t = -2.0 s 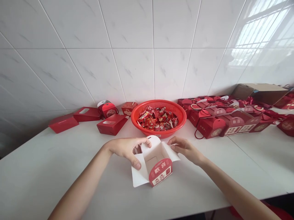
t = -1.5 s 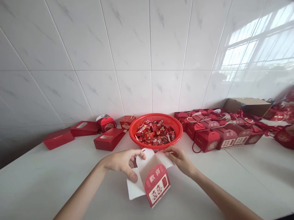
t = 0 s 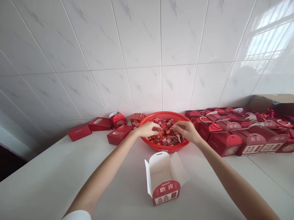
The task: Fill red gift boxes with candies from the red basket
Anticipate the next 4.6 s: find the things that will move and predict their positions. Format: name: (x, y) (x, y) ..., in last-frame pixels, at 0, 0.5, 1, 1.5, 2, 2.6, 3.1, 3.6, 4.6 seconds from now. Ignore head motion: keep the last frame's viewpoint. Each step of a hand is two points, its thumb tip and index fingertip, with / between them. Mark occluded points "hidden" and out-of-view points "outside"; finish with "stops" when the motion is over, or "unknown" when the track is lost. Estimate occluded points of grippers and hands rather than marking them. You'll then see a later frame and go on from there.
pink and gold wrapped candy: hidden hidden (165, 130) (168, 126) (166, 129) (168, 127) (171, 132) (172, 133) (172, 127)
left hand: (160, 135)/(163, 133) (158, 143)/(164, 138) (167, 136)/(168, 132) (165, 126)/(167, 119) (163, 127)/(161, 132) (153, 127)/(157, 127) (152, 133)/(155, 127) (156, 128)/(161, 125) (157, 133)/(161, 128)
right hand: (172, 125)/(173, 131) (171, 128)/(172, 131) (168, 130)/(170, 132) (171, 130)/(171, 134) (170, 133)/(168, 128) (173, 128)/(171, 126) (176, 131)/(171, 132) (176, 132)/(172, 134) (176, 126)/(175, 125)

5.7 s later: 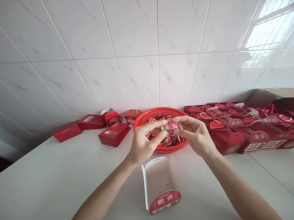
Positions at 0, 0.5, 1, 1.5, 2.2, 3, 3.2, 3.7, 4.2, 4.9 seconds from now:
pink and gold wrapped candy: (170, 126) (167, 130) (166, 132) (166, 131) (167, 125) (166, 129) (168, 129) (170, 131) (173, 134) (175, 136)
left hand: (167, 132)/(168, 122) (162, 128)/(166, 128) (161, 129)/(161, 121) (161, 128)/(163, 119) (164, 130)/(162, 125) (162, 127)/(160, 121) (164, 130)/(161, 121) (167, 135)/(164, 125) (170, 139)/(167, 125) (176, 143)/(172, 130)
right hand: (174, 129)/(173, 122) (172, 129)/(170, 130) (174, 130)/(173, 128) (174, 128)/(175, 125) (174, 130)/(173, 120) (173, 129)/(172, 125) (174, 127)/(173, 123) (177, 124)/(175, 122) (178, 123)/(179, 121) (178, 124)/(176, 123)

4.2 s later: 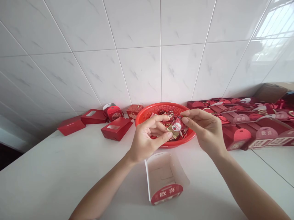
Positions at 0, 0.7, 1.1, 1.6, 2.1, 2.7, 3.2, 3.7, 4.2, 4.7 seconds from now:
left hand: (173, 134)/(170, 120) (178, 138)/(175, 125) (179, 139)/(176, 126) (176, 135)/(173, 124) (167, 130)/(171, 131) (167, 131)/(172, 134) (174, 127)/(171, 128) (155, 118)/(156, 115) (156, 131)/(160, 129) (158, 127)/(162, 127)
right hand: (182, 118)/(182, 115) (181, 119)/(180, 117) (181, 119)/(178, 118) (179, 122)/(180, 116) (182, 127)/(187, 130) (185, 124)/(190, 131) (180, 118)/(182, 122) (179, 118)/(178, 121) (176, 124)/(177, 125) (177, 118)/(181, 121)

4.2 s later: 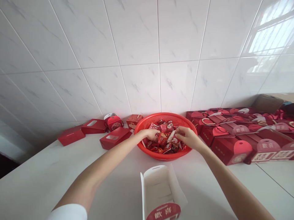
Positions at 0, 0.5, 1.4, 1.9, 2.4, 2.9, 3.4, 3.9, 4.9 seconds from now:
pink and gold wrapped candy: (173, 135) (175, 134) (173, 128) (174, 127) (176, 123) stops
left hand: (156, 142)/(160, 139) (158, 137)/(161, 138) (172, 128)/(169, 133) (163, 127)/(166, 128) (161, 143)/(159, 140) (158, 142)/(162, 142) (159, 142)/(163, 144) (158, 143)/(159, 145) (172, 148)/(170, 142)
right hand: (175, 135)/(176, 136) (175, 129)/(179, 131) (174, 125)/(176, 125) (172, 127)/(176, 130) (174, 122)/(176, 124) (176, 121)/(176, 122) (175, 122)/(175, 124) stops

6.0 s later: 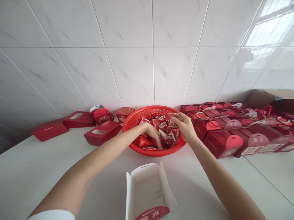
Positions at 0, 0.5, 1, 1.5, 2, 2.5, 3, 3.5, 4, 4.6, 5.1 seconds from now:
left hand: (160, 152)/(158, 151) (168, 129)/(167, 131) unknown
right hand: (170, 116)/(173, 118) (169, 117)/(171, 118) (169, 120)/(170, 119) (169, 119)/(171, 116) (170, 119)/(171, 116) (170, 120)/(171, 117) (169, 121)/(171, 117) (169, 120)/(169, 118) (169, 121)/(169, 118) (170, 125)/(168, 119) (169, 127)/(167, 118)

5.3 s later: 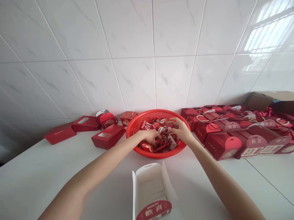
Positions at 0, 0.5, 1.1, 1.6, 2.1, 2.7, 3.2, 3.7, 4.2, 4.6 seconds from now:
red and gold wrapped candy: hidden hidden hidden hidden (159, 125) (159, 126) (167, 124) (167, 126) (172, 125) (174, 122)
right hand: (170, 130)/(169, 121) (171, 130)/(168, 124) (164, 129)/(164, 123) (166, 124)/(170, 126) (163, 130)/(163, 125) (167, 126)/(170, 124) (169, 122)/(171, 122) (167, 128)/(168, 120) (171, 124)/(171, 119) (172, 122)/(174, 119)

